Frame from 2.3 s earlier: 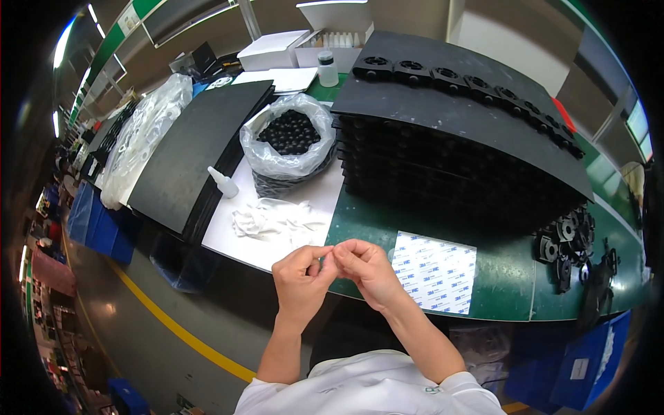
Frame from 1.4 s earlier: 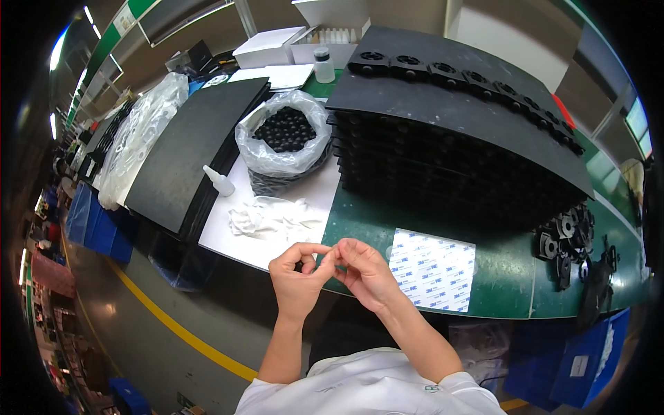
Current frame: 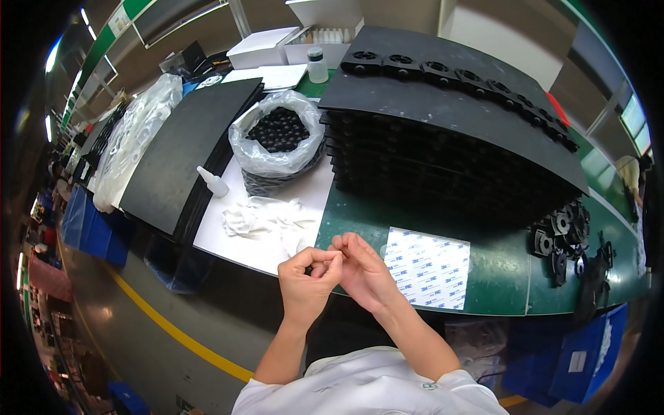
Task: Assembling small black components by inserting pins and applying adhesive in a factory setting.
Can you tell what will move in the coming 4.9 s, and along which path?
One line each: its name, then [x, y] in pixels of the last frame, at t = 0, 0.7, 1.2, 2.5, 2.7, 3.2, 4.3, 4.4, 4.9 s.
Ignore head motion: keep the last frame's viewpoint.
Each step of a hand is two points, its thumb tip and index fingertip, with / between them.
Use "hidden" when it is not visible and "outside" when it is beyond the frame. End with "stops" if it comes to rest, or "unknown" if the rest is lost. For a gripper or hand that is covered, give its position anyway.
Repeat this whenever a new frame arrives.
left hand: [338, 259]/[336, 256] [335, 252]/[337, 250] [336, 258]/[334, 263] [338, 259]/[334, 265] [341, 258]/[341, 263] [342, 255]/[343, 257] [338, 257]/[334, 270] [340, 257]/[335, 269] [347, 264]/[343, 266]
right hand: [355, 237]/[343, 245] [347, 249]/[344, 250] [341, 260]/[344, 259] [342, 264]/[346, 262] [348, 259]/[349, 261] [346, 257]/[346, 256] [343, 262]/[347, 263] [346, 263]/[348, 264] [360, 246]/[349, 253]

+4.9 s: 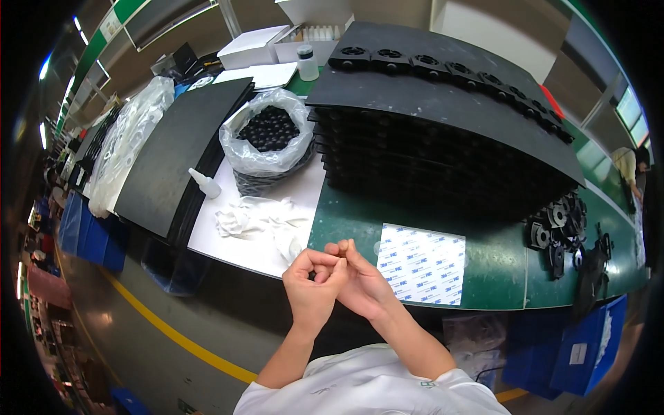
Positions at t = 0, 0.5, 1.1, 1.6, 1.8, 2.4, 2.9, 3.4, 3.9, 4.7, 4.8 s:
black plastic plate with round hole: [538, 236] [538, 236] [538, 236] [538, 236] [538, 236] [538, 236] [538, 236] [538, 236] [518, 268] [421, 260] [417, 262]
small black round cap: hidden hidden hidden hidden hidden hidden hidden [374, 241] [382, 237] [377, 268] [379, 269]
left hand: [341, 262]/[337, 264] [313, 248]/[318, 242] [392, 269]/[396, 257] [391, 268]/[395, 259] [385, 270]/[387, 263] [362, 258]/[360, 258] [362, 257]/[357, 254] [367, 237]/[378, 231] [374, 236]/[383, 225] [370, 271]/[377, 264] [372, 273]/[376, 262]
right hand: [353, 243]/[343, 250] [393, 245]/[381, 261] [435, 260]/[417, 279] [411, 259]/[397, 270] [397, 261]/[389, 271] [392, 258]/[384, 270] [405, 265]/[399, 260] [533, 268]/[549, 251] [513, 277]/[523, 287] [430, 268]/[430, 262] [427, 268]/[428, 263]

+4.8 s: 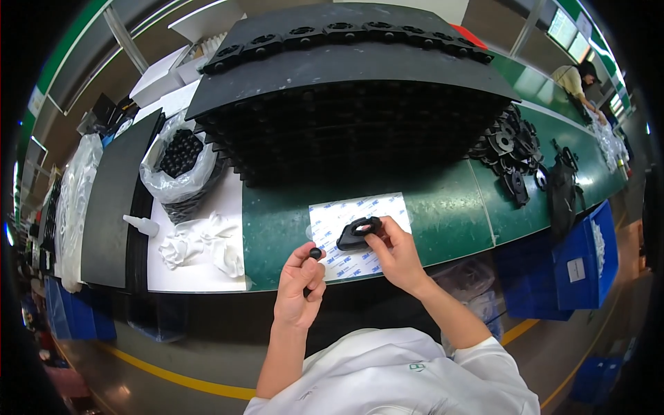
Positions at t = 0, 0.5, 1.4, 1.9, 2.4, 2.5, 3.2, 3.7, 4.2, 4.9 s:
black plastic plate with round hole: [358, 233] [360, 239] [393, 225] [393, 227] [393, 228] [390, 227] [299, 152] [217, 88] stops
black plastic plate with round hole: hidden hidden hidden hidden hidden [520, 186] [520, 186] [520, 186] [520, 186] [474, 203]
small black round cap: [315, 253] [318, 250] [359, 242] [360, 244] [362, 245] [364, 247] hidden hidden hidden hidden
left hand: [309, 260]/[311, 247] [311, 256]/[318, 245] [356, 249]/[353, 238] [358, 252]/[355, 242] [360, 252]/[355, 245] [363, 253]/[355, 249] [287, 245]/[297, 247] [298, 250]/[298, 233] [274, 244]/[296, 245] [303, 251]/[304, 236]
right hand: [370, 237]/[369, 231] [370, 242]/[370, 232] [391, 226]/[390, 230] [390, 228]/[392, 235] [391, 228]/[390, 233] [389, 230]/[386, 232] [328, 170]/[329, 131] [221, 71]/[239, 76] [446, 132]/[455, 116] [474, 222]/[486, 213]

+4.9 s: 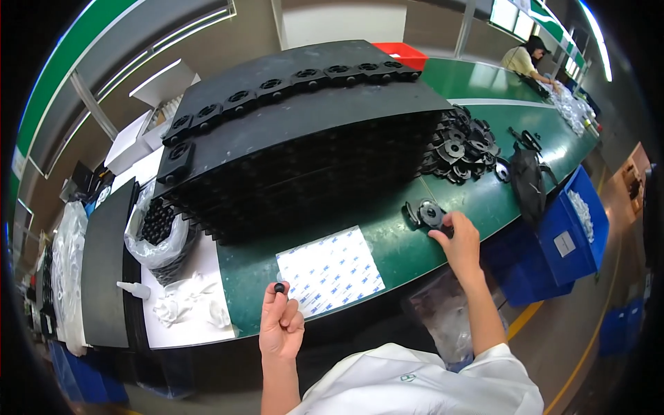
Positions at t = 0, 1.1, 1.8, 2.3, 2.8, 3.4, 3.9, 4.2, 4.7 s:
black plastic plate with round hole: [434, 216] [322, 272] [337, 264] [346, 258] [337, 269] [249, 259] [246, 257] [244, 272] [232, 246]
white wiping cloth: [210, 304] [210, 304] [210, 304] [210, 304] [210, 304] [207, 297] [239, 297] [246, 310] [169, 295]
small black round cap: [279, 287] [279, 288] [296, 288] [322, 280] [327, 295] hidden hidden hidden hidden
left hand: [276, 294]/[274, 281] [272, 295]/[278, 282] [300, 297]/[292, 282] [320, 287]/[316, 278] [333, 303]/[310, 286] [211, 289]/[206, 284] [238, 286]/[233, 281] [242, 304]/[237, 304] [185, 306]/[185, 303]
right hand: [437, 233]/[447, 222] [336, 270]/[334, 265] [341, 266]/[337, 261] [345, 260]/[343, 259] [335, 273]/[330, 271] [253, 250]/[258, 235] [244, 259]/[249, 238] [245, 276]/[243, 252] [245, 241]/[230, 204]

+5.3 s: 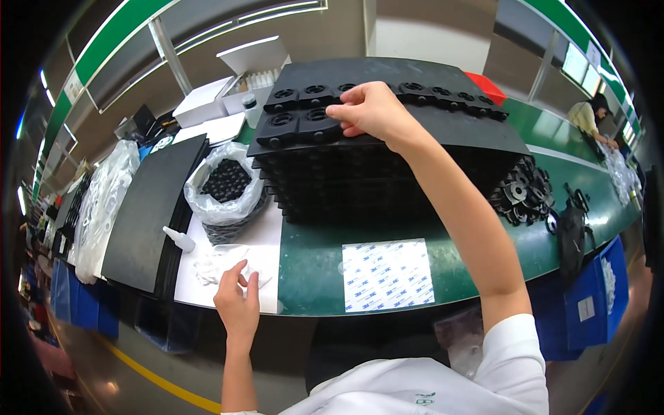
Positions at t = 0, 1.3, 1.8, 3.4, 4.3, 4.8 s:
black plastic plate with round hole: hidden [470, 258] [439, 257] [414, 263] [404, 268] [408, 240]
small black round cap: hidden [347, 293] [339, 292] [375, 280] [383, 284] hidden
left hand: [256, 279]/[247, 266] [342, 297]/[344, 286] [336, 298]/[337, 284] [370, 285]/[369, 276] [378, 285]/[376, 288] [274, 203]/[280, 215]
right hand: [330, 108]/[339, 107] [490, 261]/[486, 249] [451, 264]/[450, 256] [415, 266]/[410, 264] [406, 271]/[401, 265] [418, 247]/[412, 249]

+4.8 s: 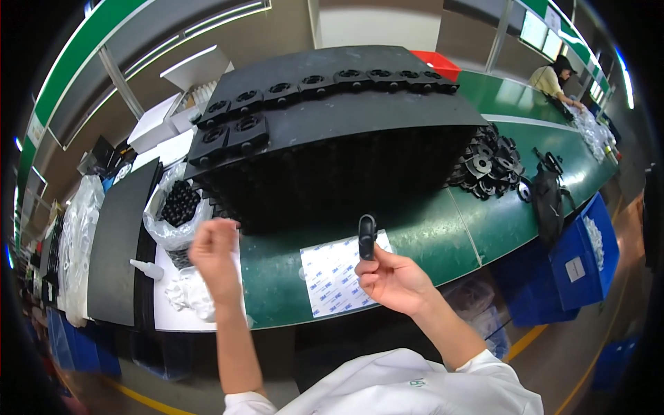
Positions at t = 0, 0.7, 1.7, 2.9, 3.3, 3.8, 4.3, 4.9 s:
black plastic plate with round hole: [366, 237] [289, 121] stops
black plastic plate with round hole: hidden hidden [475, 204] [425, 236] [346, 271] [347, 274] [364, 263] [370, 266]
handful of small black caps: hidden hidden [150, 218] [315, 317] [313, 319] [312, 320] [316, 314] [333, 313]
left hand: [223, 220]/[233, 230] [201, 198]/[192, 187] [147, 207]/[153, 194] [307, 303]/[313, 286] [306, 305]/[311, 293] [309, 305]/[311, 290] [318, 295]/[320, 289] [339, 286]/[343, 292]
right hand: [379, 242]/[371, 245] [298, 108]/[302, 104] [471, 221]/[472, 208] [438, 245]/[437, 236] [360, 275]/[357, 269] [360, 274]/[358, 268] [365, 269]/[361, 262] [370, 269]/[367, 264]

